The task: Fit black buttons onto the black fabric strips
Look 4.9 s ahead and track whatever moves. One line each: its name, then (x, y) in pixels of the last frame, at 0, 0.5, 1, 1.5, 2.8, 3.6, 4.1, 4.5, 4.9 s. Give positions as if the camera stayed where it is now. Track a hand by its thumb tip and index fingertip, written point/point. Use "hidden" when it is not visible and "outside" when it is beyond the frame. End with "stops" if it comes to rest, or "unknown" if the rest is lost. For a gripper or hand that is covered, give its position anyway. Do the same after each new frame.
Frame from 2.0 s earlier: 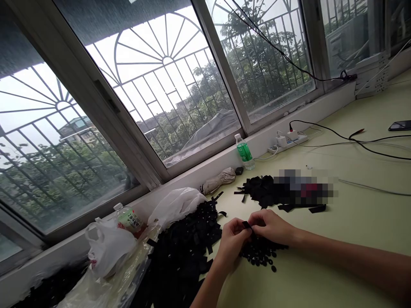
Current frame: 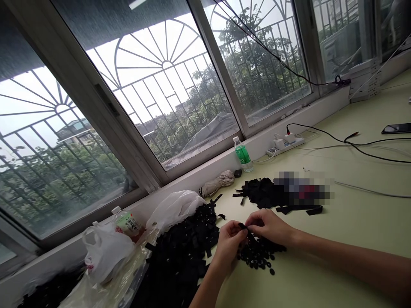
left hand: (251, 230)/(247, 231) (248, 227)/(245, 230) (239, 225)/(234, 230) (239, 225)/(234, 230) (242, 229)/(239, 226) (242, 229)/(239, 226) (245, 229)/(244, 232) (246, 226)/(247, 234) (238, 219)/(236, 224)
right hand: (250, 228)/(246, 232) (249, 228)/(245, 230) (255, 234)/(251, 237) (256, 232)/(254, 238) (243, 229)/(243, 231) (242, 224)/(244, 228) (244, 227)/(245, 231) (242, 230)/(244, 229) (240, 222)/(238, 223)

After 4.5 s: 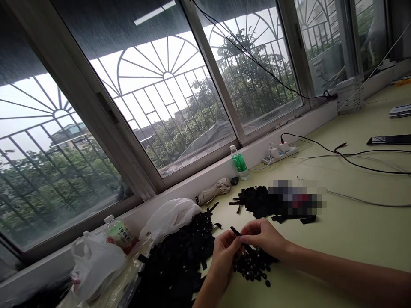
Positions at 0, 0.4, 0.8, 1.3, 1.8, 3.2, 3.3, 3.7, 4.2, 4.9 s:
black fabric strip: (240, 238) (235, 231) (199, 225) hidden hidden hidden hidden hidden hidden hidden
black fabric strip: hidden hidden hidden hidden (262, 201) (245, 240) (245, 240) (245, 232) (243, 232) (241, 238)
left hand: (243, 236)/(244, 244) (234, 228)/(233, 233) (205, 227)/(204, 226) (210, 233)/(214, 231) (232, 262)/(234, 261) (236, 259)/(242, 256) (236, 260)/(242, 257) (238, 260)/(244, 259) (238, 251)/(241, 252) (244, 252)/(242, 249)
right hand: (239, 240)/(241, 239) (237, 231)/(235, 232) (277, 200)/(274, 202) (287, 203)/(282, 206) (265, 206)/(260, 201) (253, 249)/(238, 235) (252, 250)/(238, 234) (252, 243)/(236, 225) (248, 245)/(235, 220) (248, 251)/(232, 223)

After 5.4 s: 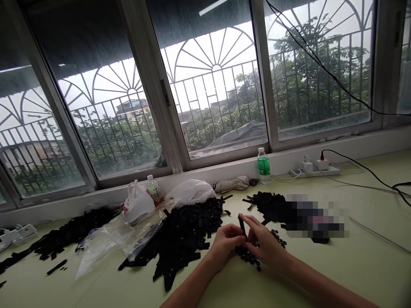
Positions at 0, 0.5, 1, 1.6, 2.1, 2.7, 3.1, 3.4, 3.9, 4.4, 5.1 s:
black fabric strip: (242, 226) (242, 226) (241, 226) (247, 225) (238, 226) (240, 227) (250, 235) (259, 241) (247, 235) (246, 235) (242, 235)
left hand: (247, 239)/(243, 234) (246, 238)/(245, 236) (245, 238)/(244, 236) (246, 234)/(246, 233) (240, 230)/(238, 228) (243, 232)/(243, 231) (251, 246)/(264, 244) (248, 243)/(260, 240) (244, 235)/(249, 237) (242, 234)/(246, 237) (243, 235)/(246, 234)
right hand: (246, 241)/(237, 215) (249, 241)/(236, 215) (249, 240)/(236, 215) (251, 219)/(250, 214) (253, 234)/(254, 237) (254, 233)/(254, 236) (257, 235)/(251, 236) (251, 227)/(249, 231) (247, 231)/(245, 234) (247, 232)/(244, 235) (246, 238)/(245, 235)

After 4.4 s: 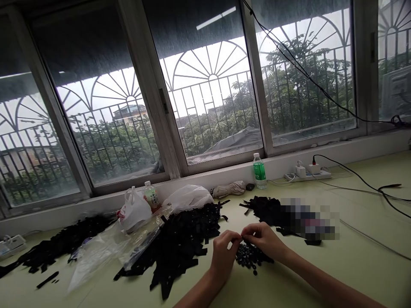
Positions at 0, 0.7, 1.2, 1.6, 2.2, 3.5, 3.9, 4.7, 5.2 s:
black fabric strip: (243, 240) (239, 240) (238, 243) (225, 218) hidden hidden hidden hidden hidden
black fabric strip: hidden hidden hidden hidden hidden (262, 220) (252, 227) (248, 238) (245, 232)
left hand: (239, 239)/(242, 242) (239, 240)/(243, 239) (240, 243)/(241, 247) (222, 224)/(221, 224) (229, 234)/(235, 233) (234, 245)/(239, 245) (232, 242)/(235, 242) (242, 237)/(241, 235) (245, 242)/(243, 239)
right hand: (244, 237)/(241, 239) (242, 243)/(242, 240) (242, 246)/(246, 247) (252, 218)/(250, 219) (275, 220)/(274, 217) (258, 211)/(259, 215) (251, 224)/(249, 219) (249, 233)/(242, 225) (245, 238)/(240, 225)

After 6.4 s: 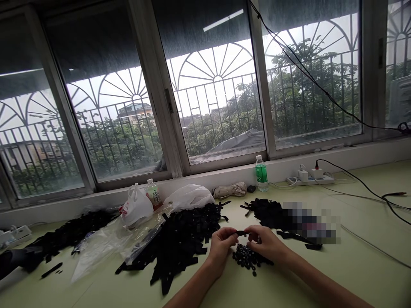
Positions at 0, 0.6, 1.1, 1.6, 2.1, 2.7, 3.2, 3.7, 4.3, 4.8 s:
black fabric strip: (241, 233) (235, 232) (238, 233) (240, 235) (239, 234) (251, 247) (247, 242) (246, 241) stops
left hand: (239, 235)/(237, 233) (237, 234)/(235, 232) (239, 235)/(237, 234) (242, 237)/(240, 235) (240, 237)/(240, 235) (247, 247)/(255, 248) (245, 245)/(252, 248) (249, 251)/(258, 255) (242, 241)/(248, 244) (240, 240)/(244, 243)
right hand: (250, 244)/(242, 236) (249, 247)/(246, 250) (252, 247)/(250, 250) (251, 244)/(250, 246) (250, 242)/(247, 245) (246, 233)/(247, 236) (244, 237)/(245, 238) (245, 240)/(245, 240) (245, 237)/(245, 237) (245, 237)/(243, 240)

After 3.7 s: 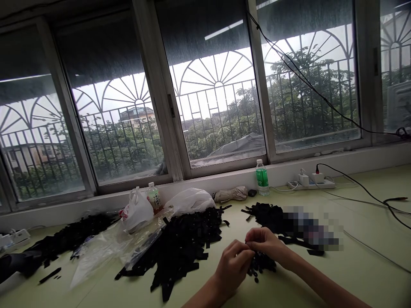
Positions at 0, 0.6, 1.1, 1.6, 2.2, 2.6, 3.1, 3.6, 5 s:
black fabric strip: (248, 246) (247, 245) (246, 244) (244, 245) (241, 247) (242, 246) (242, 241) (209, 228) hidden
left hand: (251, 256)/(260, 260) (243, 246)/(250, 249) (242, 245)/(246, 248) (242, 245)/(247, 243) (240, 249)/(241, 254) (241, 248)/(241, 254) (235, 236)/(235, 238) (212, 230)/(209, 221) (238, 249)/(242, 251)
right hand: (247, 244)/(247, 245) (247, 241)/(246, 242) (247, 242)/(245, 245) (247, 244)/(245, 245) (244, 250)/(245, 249) (244, 251)/(245, 250) (243, 237)/(240, 238) (276, 219)/(276, 222) (291, 239)/(295, 237)

